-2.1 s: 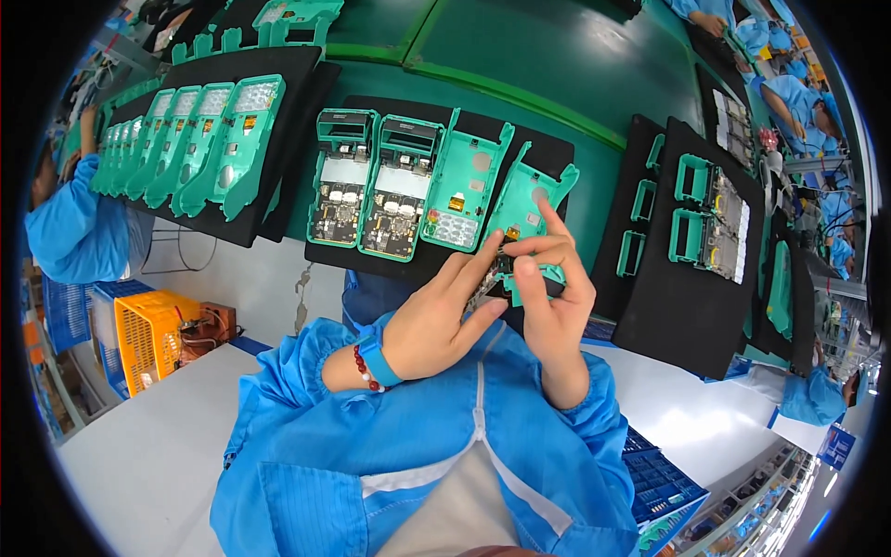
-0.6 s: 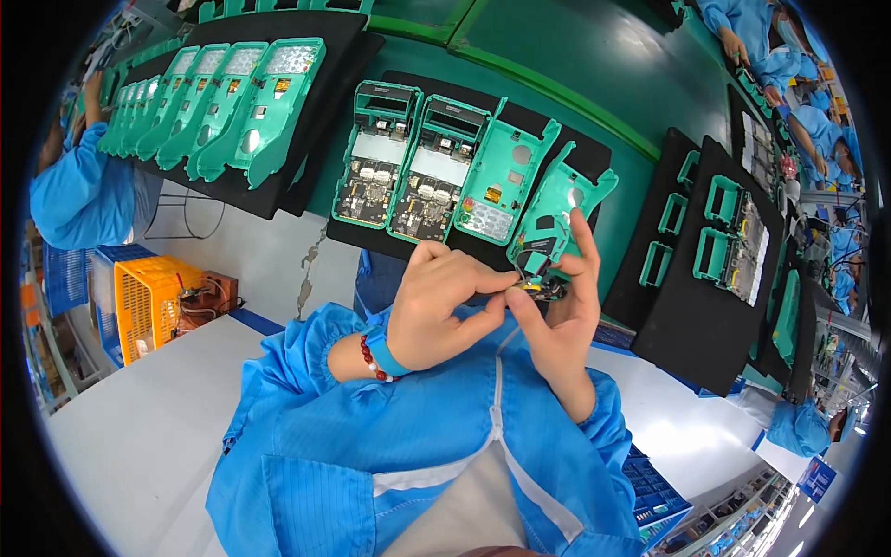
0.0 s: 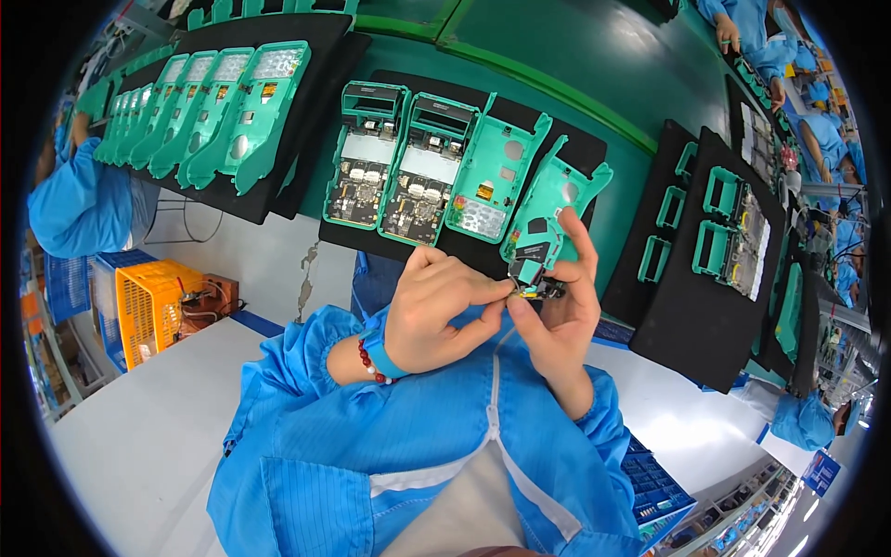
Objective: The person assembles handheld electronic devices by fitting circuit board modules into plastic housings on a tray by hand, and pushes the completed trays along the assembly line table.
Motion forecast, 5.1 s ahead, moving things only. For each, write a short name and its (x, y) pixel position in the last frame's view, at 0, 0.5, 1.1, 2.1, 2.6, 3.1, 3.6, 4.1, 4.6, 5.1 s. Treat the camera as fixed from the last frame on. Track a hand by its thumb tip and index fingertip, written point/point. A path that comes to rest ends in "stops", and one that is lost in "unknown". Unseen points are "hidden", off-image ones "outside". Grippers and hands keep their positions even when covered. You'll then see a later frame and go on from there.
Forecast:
green plastic housing: (493, 174) (493, 174) (493, 174) (493, 174) (493, 174) (493, 174) (493, 174) (499, 170) (461, 244) (462, 235)
circuit board module with green bracket: (533, 274) (546, 279) (539, 312) (548, 255) (510, 189) (499, 196) (491, 189) (497, 168) (480, 238) (475, 223)
left hand: (494, 304)/(505, 290) (495, 312)/(516, 295) (484, 337)/(503, 329) (473, 268)/(494, 239) (451, 262)/(461, 255) (452, 263)/(461, 257) (449, 261)/(475, 242) (466, 238)/(487, 210) (362, 242)/(400, 225) (358, 245)/(390, 214)
right hand: (507, 299)/(535, 272) (509, 311)/(552, 283) (521, 344)/(526, 327) (565, 287)/(583, 231) (541, 183)/(558, 146) (518, 180)/(534, 148) (515, 145)/(545, 112) (574, 139)/(604, 105) (467, 276)/(521, 221) (512, 263)/(568, 211)

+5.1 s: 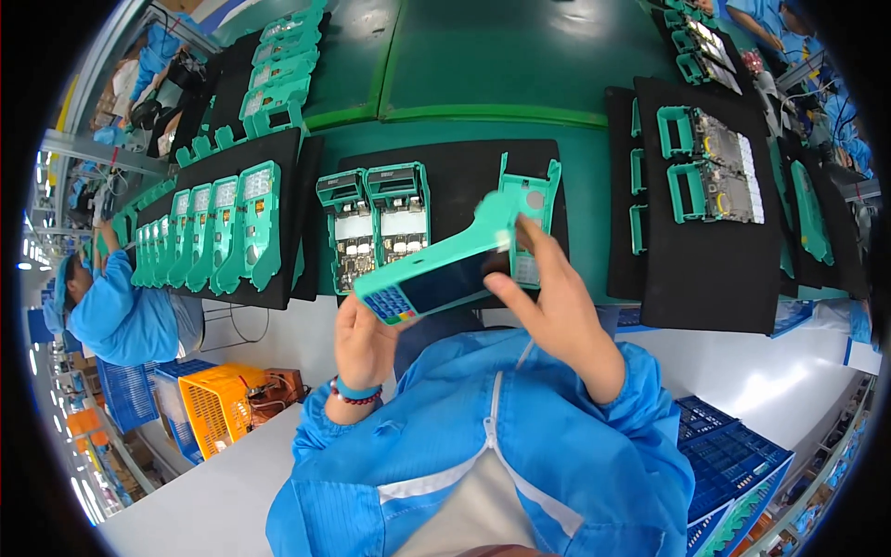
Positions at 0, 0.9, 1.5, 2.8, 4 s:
green plastic housing: (439, 272) (458, 216) stops
circuit board module with green bracket: (452, 258) (458, 213) stops
circuit board module with green bracket: (716, 195) (690, 214) (515, 276) (523, 303) (598, 223)
left hand: (362, 304)/(383, 273) (508, 309)/(540, 296) (520, 305)/(502, 227) (508, 341)/(508, 259) (496, 301)/(508, 284)
right hand: (491, 281)/(527, 218) (682, 246)/(675, 264) (518, 286)/(526, 227) (530, 324)/(536, 251) (617, 235)/(641, 194)

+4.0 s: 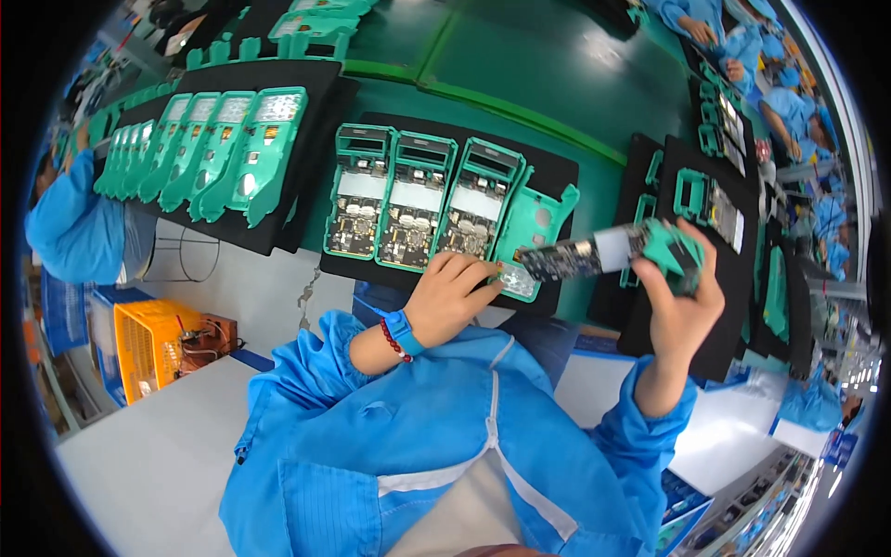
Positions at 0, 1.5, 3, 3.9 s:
green plastic housing: (535, 230) (535, 230) (472, 294) (525, 234)
circuit board module with green bracket: (610, 252) (530, 241) (489, 290) (525, 231)
left hand: (483, 299)/(501, 286) (506, 312)/(528, 284) (391, 277)/(424, 286) (470, 295)/(487, 262)
right hand: (628, 267)/(655, 238) (540, 192)/(574, 180) (500, 341)/(544, 266) (533, 274)/(559, 243)

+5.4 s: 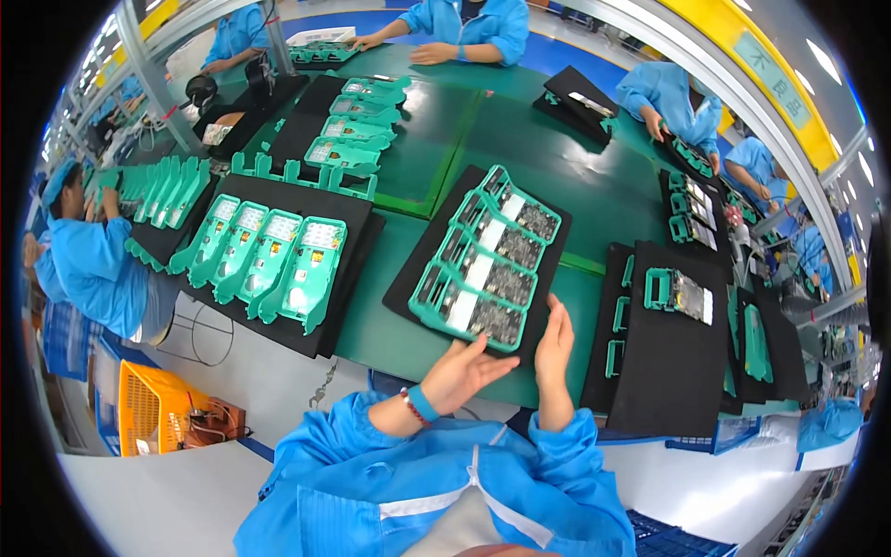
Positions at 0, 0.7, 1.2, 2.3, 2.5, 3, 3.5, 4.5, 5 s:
green housing with fitted circuit board: (521, 206) (496, 126) (496, 126) (496, 126) (496, 126) (496, 126) (496, 126) (496, 126) hidden
green housing with fitted circuit board: (500, 234) (488, 148) (488, 148) (488, 148) (488, 148) (488, 148) (488, 148) (488, 148) hidden
green plastic housing: (482, 269) (480, 172) (480, 172) (480, 172) (480, 172) (480, 172) (480, 172) (480, 172) hidden
green plastic housing: (466, 309) (472, 198) (472, 198) (472, 198) (472, 198) (472, 198) (472, 198) (472, 198) hidden
circuit board module with green bracket: (482, 269) (480, 172) (480, 172) (480, 172) (480, 172) (480, 172) (480, 172) (480, 172) hidden
circuit board module with green bracket: (466, 309) (472, 198) (472, 198) (472, 198) (472, 198) (472, 198) (472, 198) (472, 198) hidden
circuit board module with green bracket: (678, 294) (678, 294) (678, 294) (678, 294) (678, 294) (678, 294) (678, 294) (501, 385) (504, 390)
black foam tray: (480, 265) (475, 171) (475, 171) (475, 171) (475, 171) (475, 171) (475, 171) (475, 171) hidden
black foam tray: (276, 262) (276, 262) (276, 262) (490, 350) (495, 340) stops
green plastic housing: (308, 272) (308, 272) (308, 272) (424, 379) (422, 336) (425, 324) stops
green plastic housing: (270, 260) (270, 260) (270, 260) (475, 341) (472, 331) stops
green plastic housing: (238, 249) (238, 249) (238, 249) (520, 305) (518, 324) stops
green plastic housing: (209, 240) (209, 240) (209, 240) (560, 279) (563, 321) (562, 332) stops
left hand: (481, 331)/(497, 325) (483, 380)/(499, 348) (234, 306)/(240, 301) (328, 337)/(385, 325) (377, 333)/(391, 312) (447, 382)/(454, 353) (439, 386)/(443, 362) (501, 405)/(499, 354) (496, 411)/(497, 355)
right hand: (554, 307)/(551, 296) (531, 325)/(532, 317) (525, 324)/(527, 312) (562, 356)/(547, 339) (525, 391)/(521, 368) (655, 367)/(650, 349) (695, 308)/(689, 324) (505, 397)/(506, 378) (516, 398)/(518, 381)

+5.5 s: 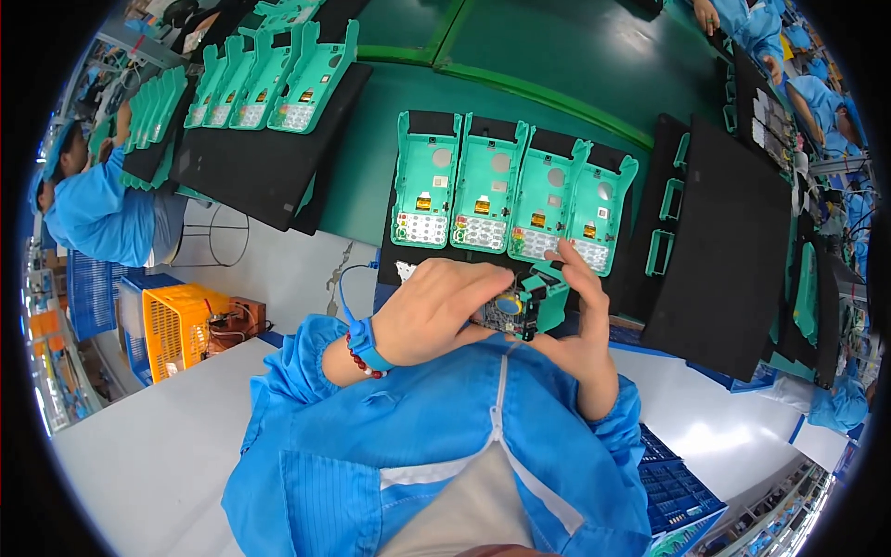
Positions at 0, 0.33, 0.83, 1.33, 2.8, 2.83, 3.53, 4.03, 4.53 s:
circuit board module with green bracket: (515, 304) (504, 313) (511, 293) (528, 284) (426, 195) (427, 194) (425, 187) (421, 183) (430, 229)
green plastic housing: (425, 184) (425, 184) (425, 184) (425, 184) (425, 184) (425, 184) (425, 184) (422, 186) (405, 240)
left hand: (482, 331)/(507, 271) (479, 322)/(497, 287) (483, 309)/(491, 283) (492, 316)/(507, 298) (414, 274)/(415, 263) (413, 274)/(415, 263) (410, 270)/(423, 245) (411, 257)/(424, 228) (321, 244)/(353, 219)
right hand: (510, 337)/(558, 264) (509, 353)/(551, 267) (501, 323)/(534, 277) (506, 307)/(535, 290) (431, 185)/(456, 145) (431, 185)/(455, 145) (433, 144)/(451, 119) (440, 152)/(455, 109) (435, 270)/(461, 206)

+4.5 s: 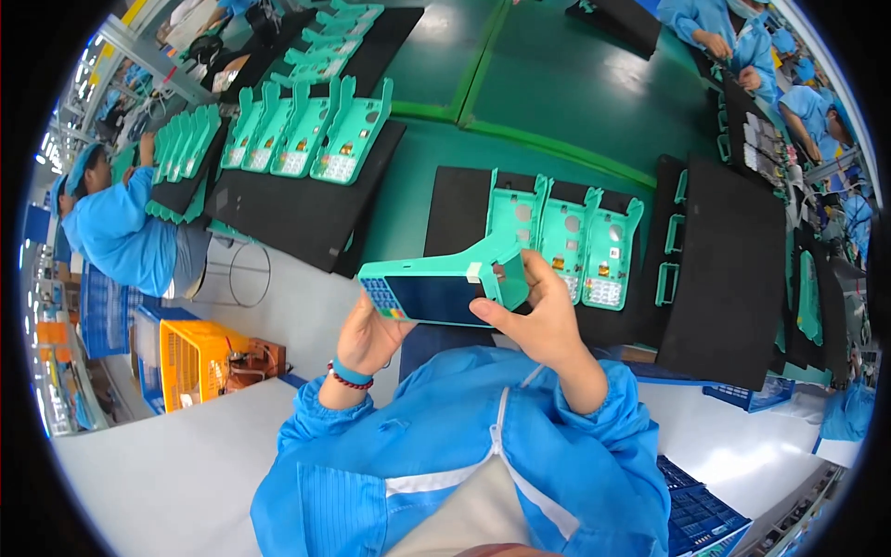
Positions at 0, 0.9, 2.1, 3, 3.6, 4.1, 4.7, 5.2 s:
circuit board module with green bracket: (466, 276) (488, 297) (419, 222) (433, 228) (447, 228) stops
circuit board module with green bracket: hidden hidden hidden (725, 325) (725, 325) (569, 302) (559, 314) (560, 325)
green plastic housing: (443, 285) (468, 304) (419, 225) (434, 229) (448, 231) stops
black foam tray: (724, 273) (724, 273) (719, 277) (827, 302) (827, 302) hidden hidden hidden
left hand: (359, 289)/(390, 266) (376, 308)/(409, 296) (404, 285)/(411, 266) (428, 296)/(433, 275) (478, 312)/(483, 289) (573, 347)/(561, 270) (562, 355)/(551, 274) (566, 358)/(560, 293)
right hand: (472, 312)/(491, 254) (487, 327)/(517, 280) (728, 360)/(765, 365) (803, 357)/(798, 349) (727, 352)/(712, 355) (574, 351)/(571, 341) (584, 341)/(596, 320) (599, 327)/(598, 318)

